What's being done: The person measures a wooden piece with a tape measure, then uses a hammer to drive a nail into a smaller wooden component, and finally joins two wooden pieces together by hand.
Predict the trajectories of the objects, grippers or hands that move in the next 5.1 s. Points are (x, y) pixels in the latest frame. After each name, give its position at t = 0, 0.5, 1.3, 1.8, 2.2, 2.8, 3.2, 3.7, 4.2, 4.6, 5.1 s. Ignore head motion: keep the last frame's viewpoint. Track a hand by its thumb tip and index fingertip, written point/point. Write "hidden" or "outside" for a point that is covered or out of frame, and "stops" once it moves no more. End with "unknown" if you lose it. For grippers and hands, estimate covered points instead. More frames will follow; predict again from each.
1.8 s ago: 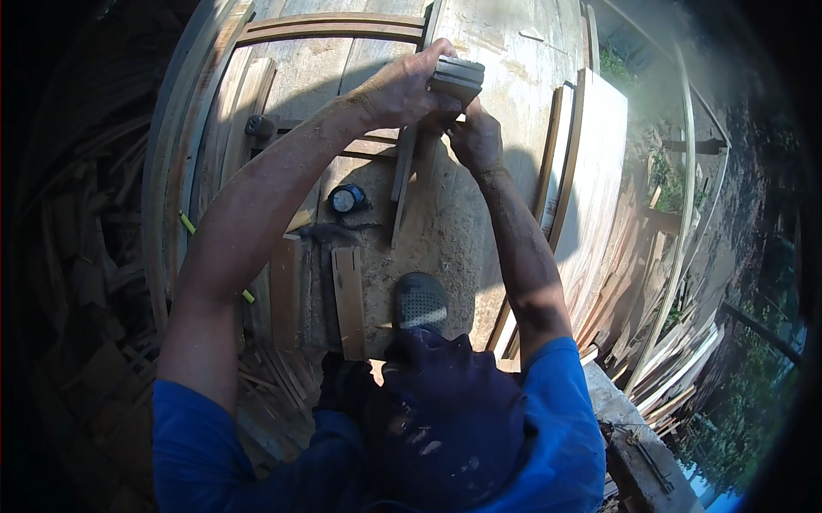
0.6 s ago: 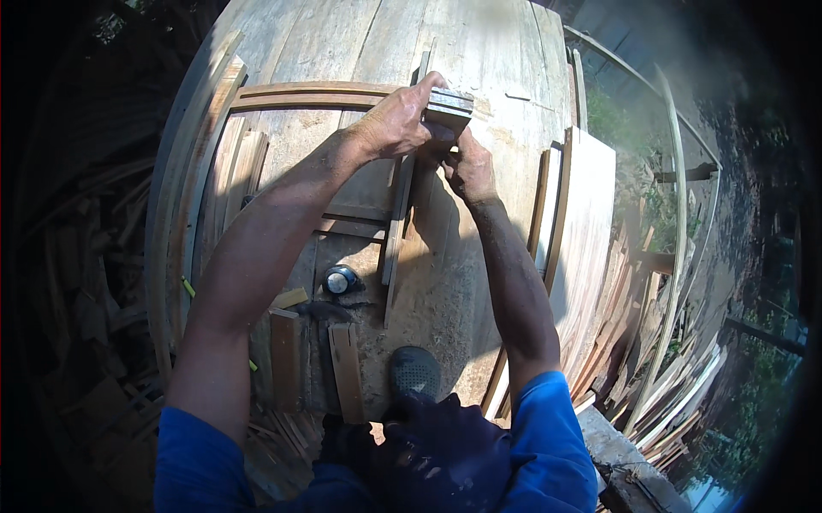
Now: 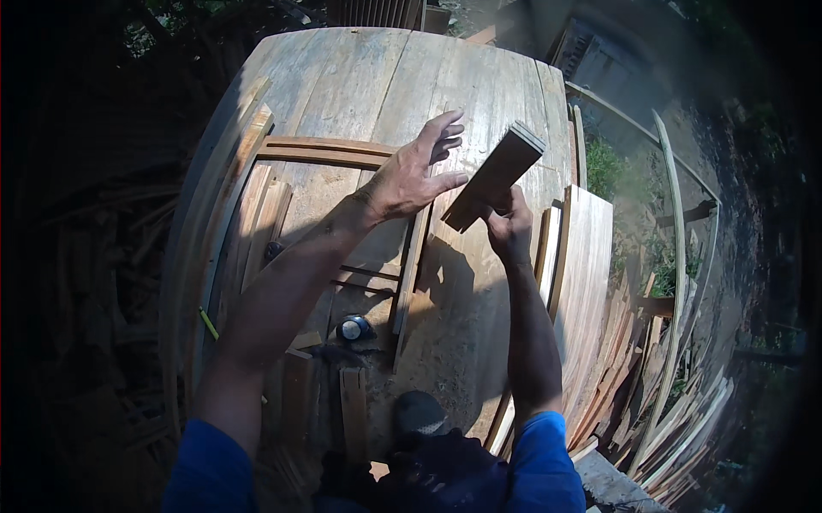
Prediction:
stack of short dark slotted wooden slats: (492, 177) (483, 339) (435, 280) (438, 250) (441, 243) (442, 232) (444, 222) (445, 201) (450, 156) (472, 196) (440, 287)
left hand: (455, 184)/(464, 124) (470, 371)/(480, 342) (436, 304)/(432, 267) (440, 267)/(435, 231) (443, 259)/(442, 227) (443, 245)/(446, 210) (437, 231)/(441, 199) (445, 207)/(444, 172) (448, 161)/(450, 133) (501, 220)/(474, 170) (444, 320)/(457, 270)
right hand: (476, 201)/(490, 186) (489, 342)/(485, 327) (432, 298)/(435, 281) (437, 274)/(439, 257) (440, 266)/(441, 251) (440, 257)/(441, 239) (441, 249)/(444, 231) (444, 231)/(446, 210) (450, 184)/(455, 166) (472, 236)/(488, 218) (433, 317)/(439, 293)

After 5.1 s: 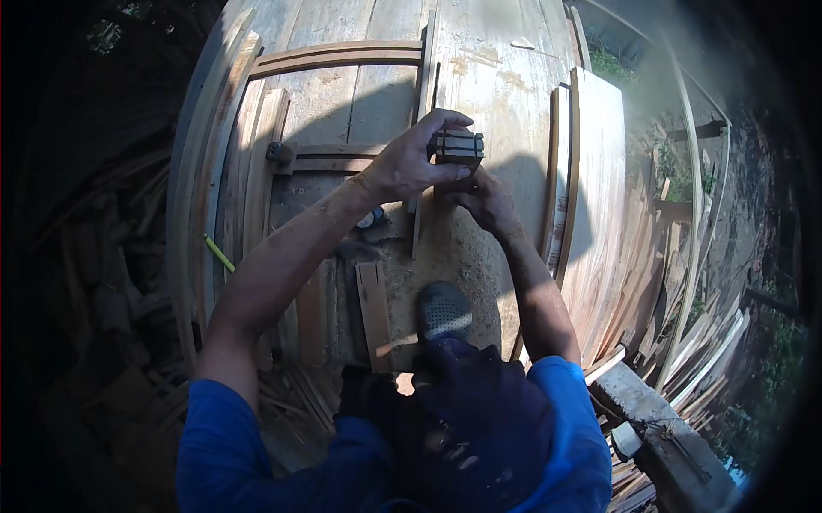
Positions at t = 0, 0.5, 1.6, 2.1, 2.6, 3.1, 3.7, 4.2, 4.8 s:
stack of short dark slotted wooden slats: (457, 156) (451, 151) (455, 110) (457, 99) (457, 82) (488, 44) (397, 302) (397, 316) (394, 305)
left hand: (466, 180)/(474, 126) (457, 164)/(445, 130) (459, 120)/(456, 88) (458, 105)/(452, 72) (443, 83)/(449, 50) (456, 52)/(465, 24) (306, 249)/(286, 224) (370, 314)/(352, 301) (372, 294)/(348, 286)
right hand: (453, 197)/(456, 172) (448, 174)/(452, 156) (451, 141)/(455, 121) (450, 127)/(457, 113) (454, 112)/(458, 94) (469, 71)/(471, 58) (402, 330)/(401, 314) (404, 338)/(409, 337) (396, 332)/(400, 329)

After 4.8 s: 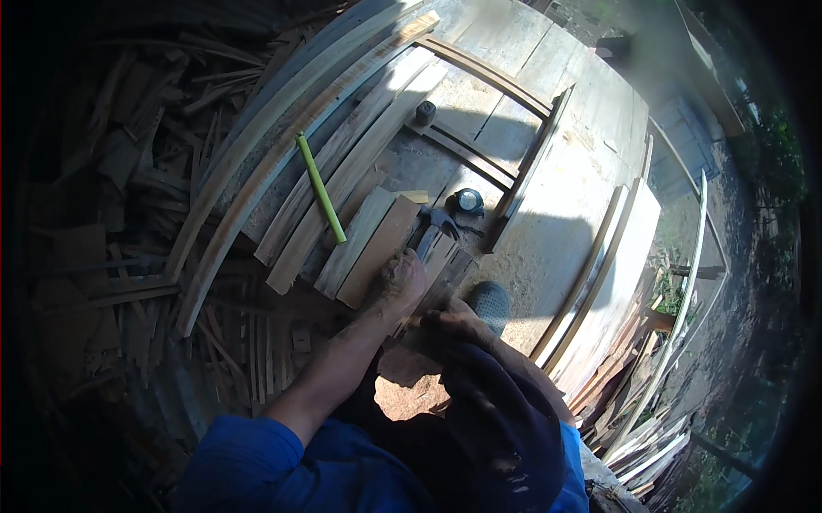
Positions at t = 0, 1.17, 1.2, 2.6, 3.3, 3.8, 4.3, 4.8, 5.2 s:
stack of short dark slotted wooden slats: (442, 290) (423, 279) (418, 279) (406, 284) stops
stack of short light-brown wooden slats: (379, 251) (379, 251) (383, 250) (478, 216) (558, 197) (569, 175) (572, 169) (579, 163) (581, 155)
claw hammer: (426, 245) (530, 117) stops
left hand: (426, 272)/(407, 255) (422, 190)/(417, 166) (410, 212)/(404, 186) (503, 226)/(498, 197) (574, 207)/(593, 175) (578, 180)/(592, 160) (577, 168)/(590, 153) (581, 159)/(599, 147) (572, 144)/(598, 134)
right hand: (431, 315)/(431, 316) (422, 289)/(421, 296) (423, 286)/(422, 292) (515, 237)/(535, 192) (540, 208)/(549, 196) (549, 187)/(557, 178) (556, 188)/(560, 172) (559, 182)/(564, 168) (562, 173)/(566, 160)

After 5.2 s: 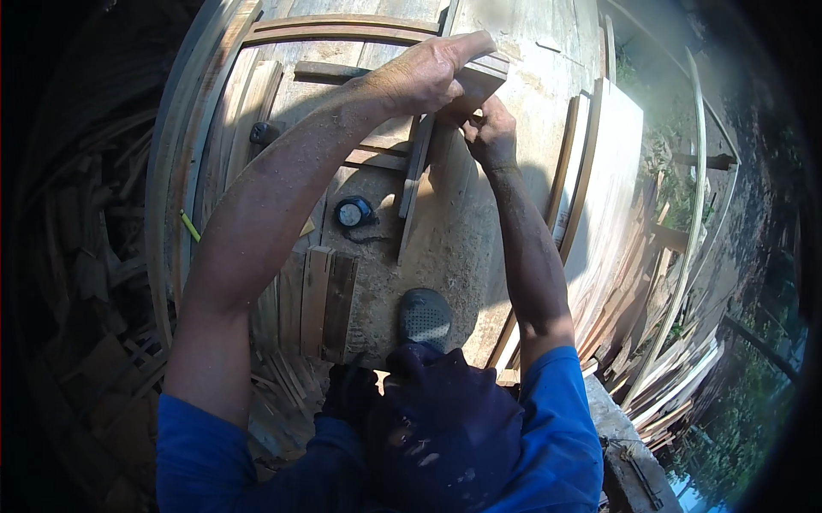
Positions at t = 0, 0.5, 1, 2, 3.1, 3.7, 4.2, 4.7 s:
stack of short light-brown wooden slats: (474, 88) (474, 42) (507, 35) (545, 186) (458, 181) (457, 131) (461, 120) (467, 107)
left hand: (447, 83)/(485, 50) (463, 34)/(492, 7) (504, 40)/(519, 0) (455, 257)/(460, 239) (461, 208)/(461, 163) (466, 151)/(471, 113) (470, 136)/(474, 101) (470, 118)/(478, 88)
right hand: (467, 115)/(465, 96) (475, 78)/(476, 50) (494, 57)/(498, 47) (528, 218)/(510, 186) (440, 203)/(449, 179) (444, 152)/(455, 138) (452, 143)/(458, 124) (457, 132)/(462, 115)

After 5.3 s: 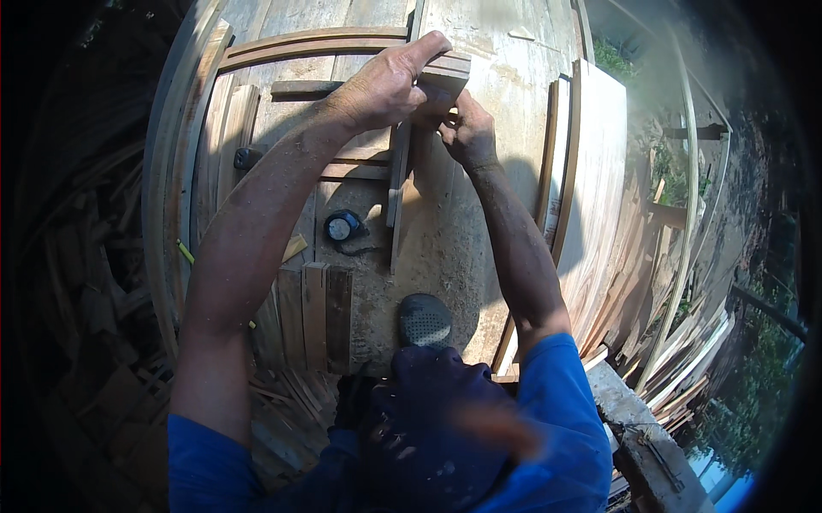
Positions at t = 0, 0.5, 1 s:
stack of short light-brown wooden slats: (439, 88) (445, 42) (490, 125)
left hand: (415, 90)/(444, 52) (418, 45)/(452, 15) (442, 108)/(447, 47)
right hand: (441, 117)/(443, 96) (448, 80)/(454, 57) (506, 103)/(507, 88)

